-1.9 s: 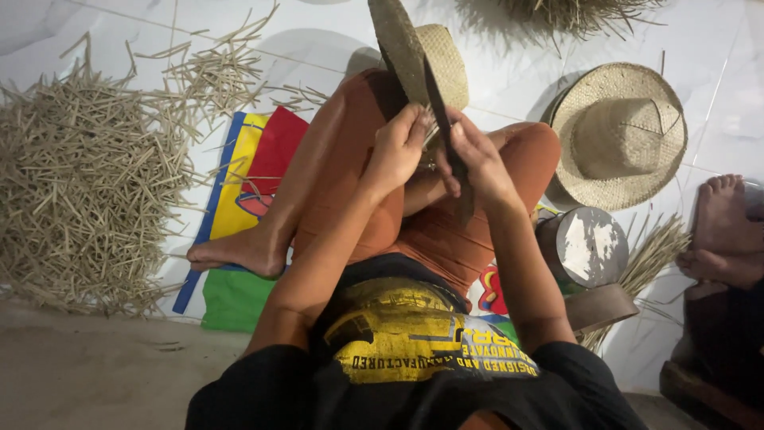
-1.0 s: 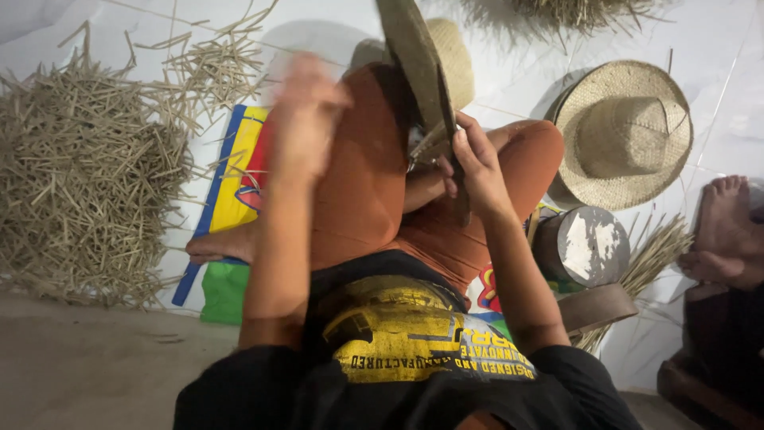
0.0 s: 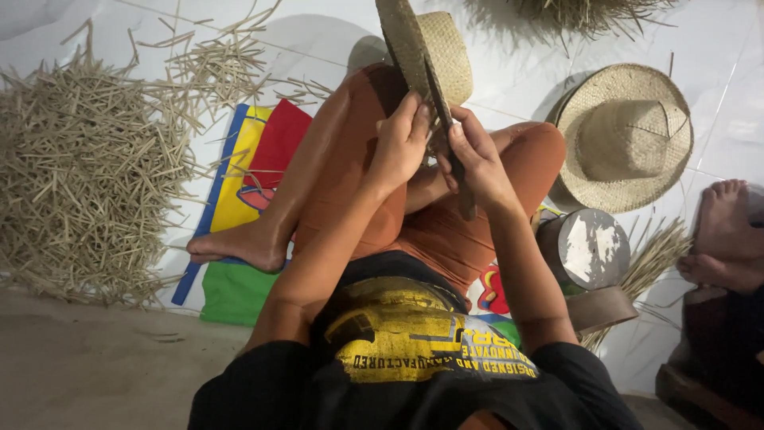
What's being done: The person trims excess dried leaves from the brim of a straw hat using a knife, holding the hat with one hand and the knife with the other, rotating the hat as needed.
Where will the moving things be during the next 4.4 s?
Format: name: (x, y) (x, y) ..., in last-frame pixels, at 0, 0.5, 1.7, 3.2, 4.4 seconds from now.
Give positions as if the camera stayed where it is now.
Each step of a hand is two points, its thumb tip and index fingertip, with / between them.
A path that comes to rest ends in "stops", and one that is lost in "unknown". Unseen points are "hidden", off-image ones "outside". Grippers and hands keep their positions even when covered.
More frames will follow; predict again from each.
woven straw hat: (430, 57) (434, 56) (426, 57) (422, 56) (405, 73)
knife with dark blade: (449, 134) (443, 135) (446, 134) (447, 134) (443, 150)
left hand: (432, 105)/(434, 111) (423, 108)/(431, 105) (430, 111)/(431, 114) (430, 111)/(432, 118) (376, 90)/(384, 100)
right hand: (460, 127)/(441, 107) (448, 133)/(439, 107) (457, 128)/(442, 105) (458, 126)/(438, 104) (443, 132)/(430, 116)

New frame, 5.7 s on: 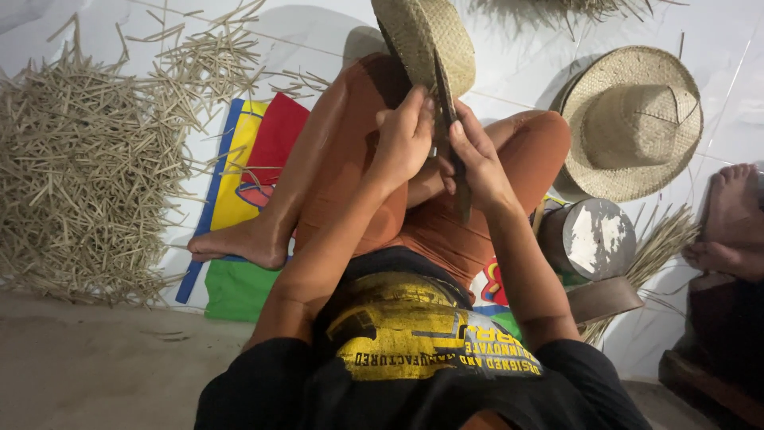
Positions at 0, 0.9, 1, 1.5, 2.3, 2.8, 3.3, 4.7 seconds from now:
woven straw hat: (427, 45) (417, 54) (416, 56) (438, 64) (437, 53) (437, 56) (444, 67) (434, 54)
knife with dark blade: (450, 131) (428, 139) (436, 143) (465, 132) (459, 130) (456, 130) (472, 126) (454, 125)
left hand: (436, 101)/(433, 109) (398, 100)/(402, 122) (429, 138)/(422, 150) (381, 102)/(385, 99) (438, 104)/(437, 116) (440, 108)/(442, 110) (210, 95)/(164, 72) (436, 103)/(438, 103)
right hand: (461, 127)/(447, 97) (430, 137)/(419, 110) (444, 128)/(433, 107) (477, 115)/(457, 126) (471, 125)/(449, 102) (461, 125)/(452, 100) (484, 117)/(461, 95) (460, 117)/(448, 90)

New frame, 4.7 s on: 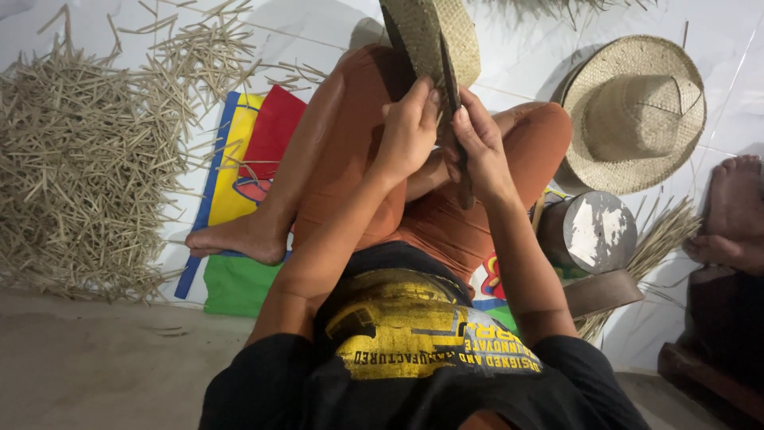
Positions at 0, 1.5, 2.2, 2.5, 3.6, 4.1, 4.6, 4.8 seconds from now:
woven straw hat: (434, 45) (435, 41) (452, 51) (436, 48) (423, 43) (437, 53) (431, 41) (431, 42)
knife with dark blade: (455, 119) (460, 114) (473, 115) (460, 107) (461, 114) (465, 105) stops
left hand: (436, 97)/(439, 96) (442, 96)/(446, 90) (191, 66)/(158, 46) (426, 94)/(428, 100) (421, 87)/(422, 86) (295, 78)/(280, 62) (441, 91)/(449, 106) (447, 99)/(447, 110)
right hand: (461, 111)/(449, 83) (463, 110)/(452, 81) (480, 111)/(461, 82) (471, 89)/(446, 98) (466, 110)/(456, 84) (476, 96)/(449, 91) (483, 78)/(457, 98) (477, 87)/(451, 98)

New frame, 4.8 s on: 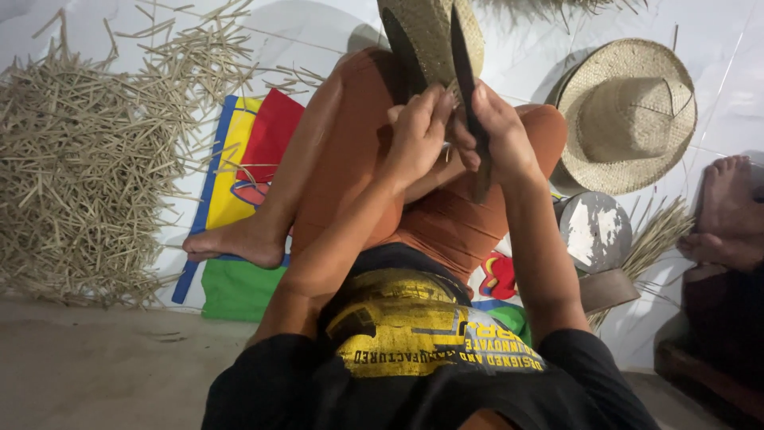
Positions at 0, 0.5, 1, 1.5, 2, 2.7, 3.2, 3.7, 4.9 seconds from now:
woven straw hat: (433, 42) (436, 42) (426, 39) (437, 59) (437, 48) stops
knife with dark blade: (469, 100) (462, 110) (458, 114) (467, 106) (464, 110) (457, 114) (454, 115) (454, 116) (464, 103)
left hand: (449, 99)/(449, 110) (443, 89)/(442, 95) (431, 84)/(435, 91) (412, 89)/(405, 106) (443, 97)/(440, 97) (439, 102)/(440, 94) (435, 91)/(442, 80) (431, 88)/(438, 88) (436, 95)/(445, 106)
right hand: (479, 87)/(453, 98) (467, 107)/(455, 82) (464, 108)/(453, 81) (482, 93)/(456, 105) (478, 99)/(456, 75) (464, 112)/(451, 82) (459, 113)/(450, 82) (458, 113)/(445, 83) (479, 90)/(456, 102)

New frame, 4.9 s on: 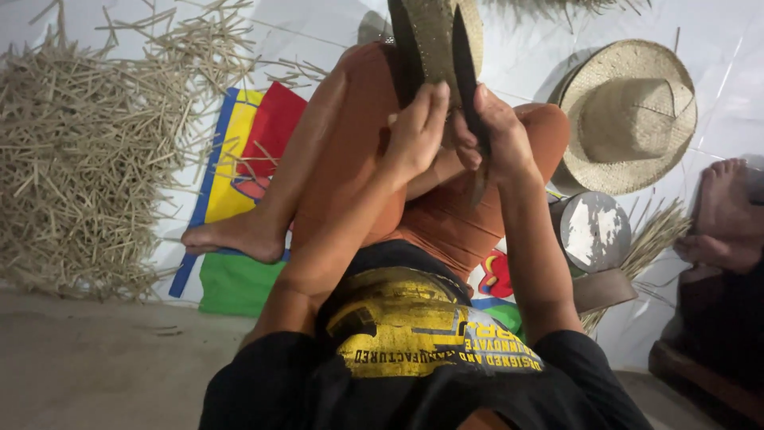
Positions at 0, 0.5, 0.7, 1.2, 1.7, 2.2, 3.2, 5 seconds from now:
woven straw hat: (437, 45) (438, 42) (436, 42) (437, 42) (451, 59) (428, 46) (425, 39) outside
knife with dark blade: (469, 102) (458, 113) (457, 113) (453, 114) (471, 106) (470, 97) (453, 118) outside
left hand: (441, 94)/(448, 105) (437, 93)/(441, 88) (442, 95)/(441, 90) (438, 84)/(444, 96) (275, 71)/(283, 54) (448, 101)/(442, 107) (441, 77)/(445, 91) unknown
right hand: (484, 88)/(461, 100) (467, 108)/(450, 83) (464, 111)/(450, 83) (459, 111)/(448, 81) (486, 91)/(457, 96) (488, 84)/(465, 97) (457, 115)/(448, 83) outside

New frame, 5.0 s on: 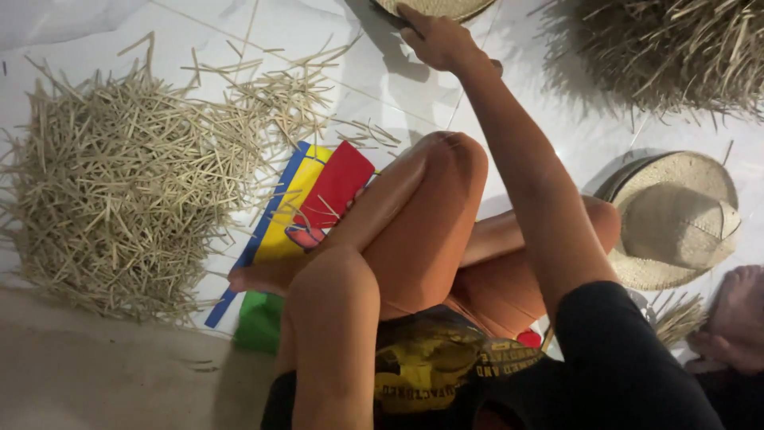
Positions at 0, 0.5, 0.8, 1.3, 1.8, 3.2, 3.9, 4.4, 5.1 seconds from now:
woven straw hat: (439, 5) outside outside outside outside outside hidden hidden hidden
knife with dark blade: (451, 43) (571, 57) outside (698, 152) (609, 214) (492, 286) (554, 279) (536, 291) (598, 305)
pale straw hat with fringed brim: hidden hidden hidden hidden (652, 113) (561, 220) (576, 225) (564, 223) (602, 243)
right hand: (410, 36)/(406, 6) (546, 62)/(563, 62) (592, 91)/(608, 94) (649, 176)/(658, 177) (599, 226)/(606, 217) (499, 301)/(502, 285) (533, 297)/(546, 285) (529, 306)/(534, 299) (571, 314)/(576, 313)

